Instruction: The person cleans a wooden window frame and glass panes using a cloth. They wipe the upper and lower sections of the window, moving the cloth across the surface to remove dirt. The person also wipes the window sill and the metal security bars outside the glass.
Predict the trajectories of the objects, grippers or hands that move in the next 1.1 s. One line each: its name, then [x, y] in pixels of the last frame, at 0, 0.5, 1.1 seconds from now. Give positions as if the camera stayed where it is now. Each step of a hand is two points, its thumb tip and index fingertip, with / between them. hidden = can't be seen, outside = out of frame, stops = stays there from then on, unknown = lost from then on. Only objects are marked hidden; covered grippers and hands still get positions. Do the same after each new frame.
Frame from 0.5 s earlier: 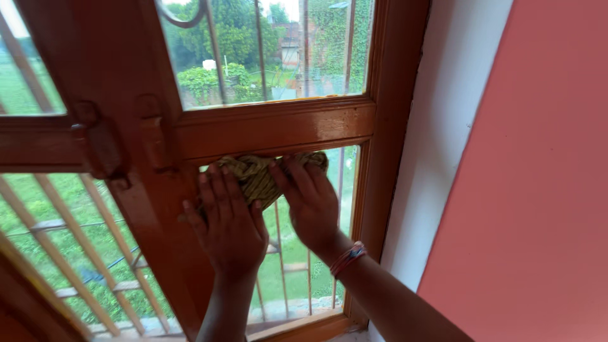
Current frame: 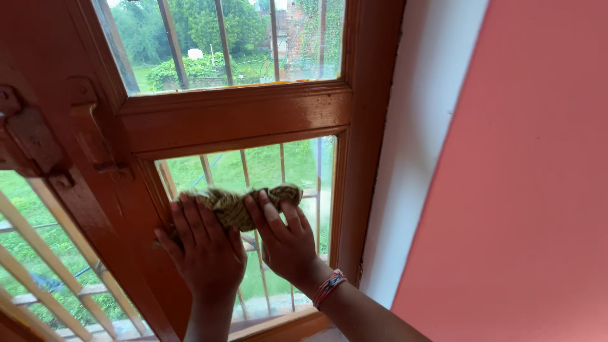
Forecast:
olive green striped cloth: [237, 206] [231, 168] [242, 224]
left hand: [231, 222]/[197, 197] [227, 189]/[186, 160] [239, 240]/[207, 217]
right hand: [267, 222]/[250, 197] [263, 180]/[245, 155] [264, 240]/[253, 217]

